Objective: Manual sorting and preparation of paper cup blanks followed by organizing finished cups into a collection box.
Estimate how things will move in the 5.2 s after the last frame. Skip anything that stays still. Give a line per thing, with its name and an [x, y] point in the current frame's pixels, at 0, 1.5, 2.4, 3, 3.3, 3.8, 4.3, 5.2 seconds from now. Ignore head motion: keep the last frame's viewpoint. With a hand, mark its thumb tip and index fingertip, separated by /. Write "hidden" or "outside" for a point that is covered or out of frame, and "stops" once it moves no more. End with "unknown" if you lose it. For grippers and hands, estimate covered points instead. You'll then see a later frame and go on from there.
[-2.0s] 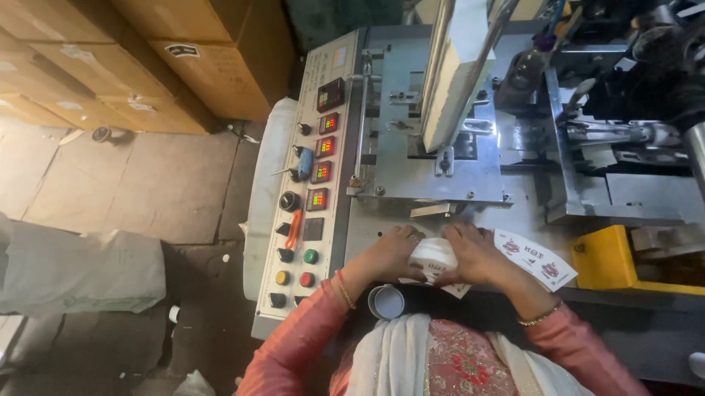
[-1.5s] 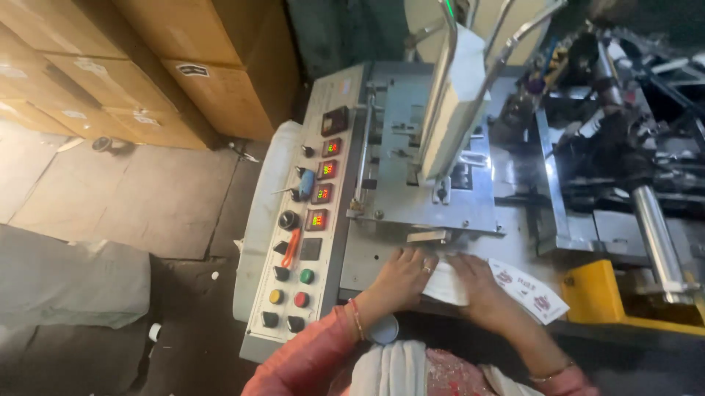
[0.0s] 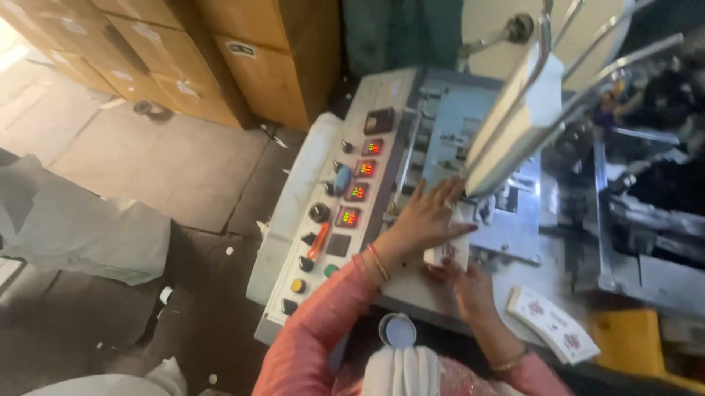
bundle of printed paper cup blanks: [553, 324] [536, 317] [511, 348] [509, 352] [488, 342] [524, 312] [474, 304] [511, 299]
second bundle of printed cup blanks: hidden hidden [548, 316] [548, 316] [548, 316] [534, 310] [523, 305] [520, 306]
left hand: [473, 230]/[459, 181] [523, 134]/[519, 123] [467, 348]/[471, 343] [474, 359]/[477, 330] [461, 352]/[461, 333] [488, 324]/[484, 333] [441, 293]/[431, 281] [499, 315]/[499, 320]
right hand: [449, 266]/[445, 257] [528, 307]/[535, 293] [504, 358]/[506, 338] [496, 358]/[492, 333] [473, 321]/[486, 332] [490, 316]/[501, 298] [521, 325]/[529, 306] [520, 337]/[530, 326]

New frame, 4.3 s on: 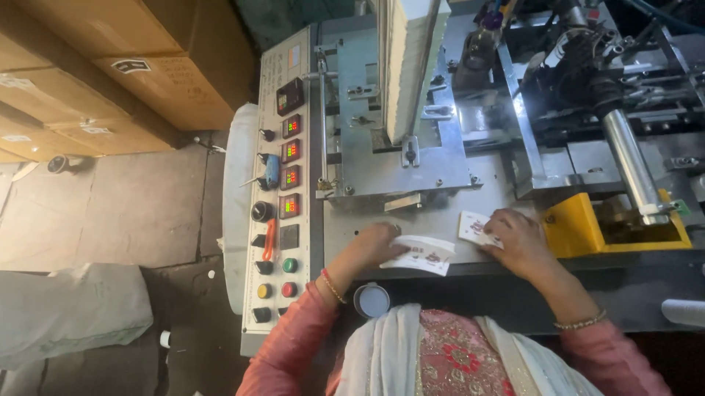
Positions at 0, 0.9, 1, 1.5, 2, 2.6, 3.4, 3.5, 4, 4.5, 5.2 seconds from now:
bundle of printed paper cup blanks: [420, 253] [402, 252] [402, 252] [402, 252] [402, 252] [402, 252] [402, 252] [402, 252] [402, 252] [402, 252] [396, 238]
second bundle of printed cup blanks: [483, 230] [472, 235] [453, 255] [446, 297] [441, 280] [417, 252] [403, 238] [403, 238] [403, 238] [403, 238] [419, 241]
third bundle of printed cup blanks: hidden hidden [498, 234] [498, 234] [498, 234] [498, 234] [442, 273] [450, 279] [432, 283] [418, 249] [421, 241]
left hand: [407, 249]/[395, 240] [454, 252]/[458, 255] [458, 268]/[462, 273] [446, 309]/[446, 293] [430, 292]/[434, 281] [411, 272]/[404, 242] [435, 292]/[440, 285] [427, 292]/[434, 285] [436, 305]/[438, 280] [417, 264]/[417, 245] [403, 246]/[407, 229]
right hand: [487, 249]/[488, 229] [481, 263]/[487, 249] [470, 280]/[471, 266] [465, 309]/[463, 299] [461, 290]/[445, 273] [428, 254]/[428, 236] [455, 302]/[452, 280] [462, 290]/[456, 264] [455, 284]/[430, 267] [448, 257]/[421, 237] [432, 249]/[427, 229]

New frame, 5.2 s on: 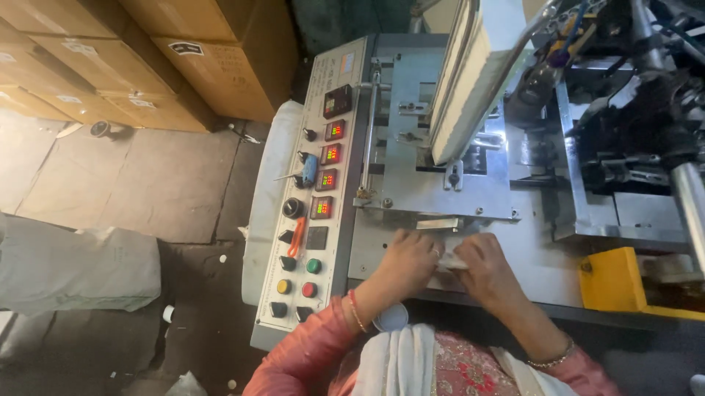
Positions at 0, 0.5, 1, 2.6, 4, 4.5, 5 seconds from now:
bundle of printed paper cup blanks: [449, 262] [441, 220] [420, 216] hidden hidden hidden hidden
second bundle of printed cup blanks: [449, 262] [448, 210] [425, 209] hidden hidden hidden hidden
third bundle of printed cup blanks: [449, 262] [448, 210] [425, 209] hidden hidden hidden hidden
left hand: [430, 264]/[437, 248] [463, 230]/[462, 183] [447, 196]/[428, 154] [414, 100]/[403, 90] [655, 336]/[635, 332] [673, 342]/[654, 339] [648, 361]/[629, 359]
right hand: [458, 271]/[458, 251] [459, 237]/[453, 224] [428, 230]/[424, 220] outside unknown

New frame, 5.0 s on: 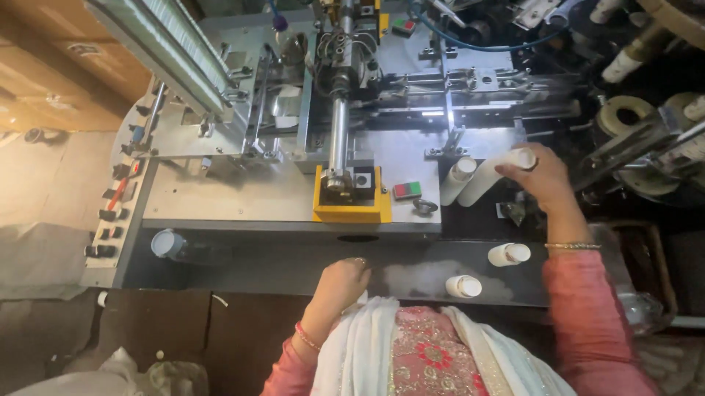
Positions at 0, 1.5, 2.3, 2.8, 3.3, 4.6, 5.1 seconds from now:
short stack of white paper cups: [509, 254] [451, 206] stops
long stack of white paper cups: hidden hidden outside [669, 208] [604, 259] [507, 224] [457, 233]
left hand: [369, 270]/[361, 272] [359, 281]/[352, 284] [373, 267]/[366, 268] [378, 272]/[371, 272] [387, 278]/[378, 278] [366, 299]/[362, 300] [365, 302]/[362, 302]
right hand: [496, 171]/[512, 154] [447, 219]/[456, 203] outside unknown

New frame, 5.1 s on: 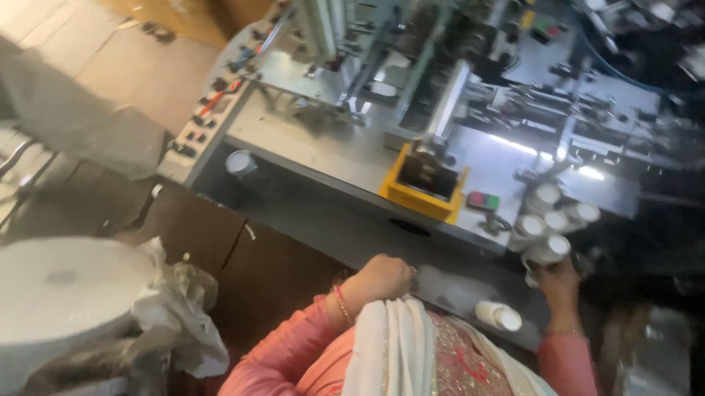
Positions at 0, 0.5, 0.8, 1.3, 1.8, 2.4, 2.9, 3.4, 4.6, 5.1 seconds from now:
long stack of white paper cups: [548, 252] [598, 278] [563, 249] [543, 247] stops
single white paper cup: [533, 279] [533, 279] [533, 279] [533, 279] [535, 275] [558, 246] hidden hidden hidden hidden
left hand: [404, 285]/[400, 284] [405, 280]/[398, 279] [408, 287]/[394, 285] [406, 288]/[397, 287] [415, 299]/[408, 296] [408, 296]/[400, 293] [390, 276]/[383, 269] [355, 295]/[353, 286] outside outside
right hand: [529, 261]/[547, 246] [568, 282]/[591, 274] [542, 260]/[560, 255] [539, 302]/[548, 278] [527, 281]/[547, 270] [558, 257]/[559, 236] [573, 339]/[584, 335] outside outside unknown

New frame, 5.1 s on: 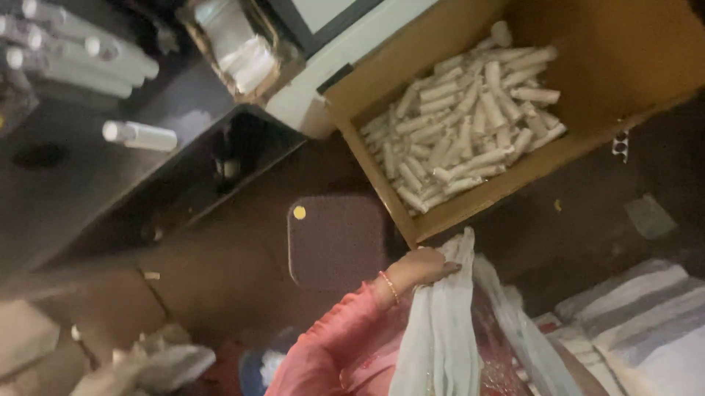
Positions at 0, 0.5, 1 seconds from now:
left hand: [458, 266]/[438, 270] [478, 287]/[484, 274] [418, 242]/[417, 236]

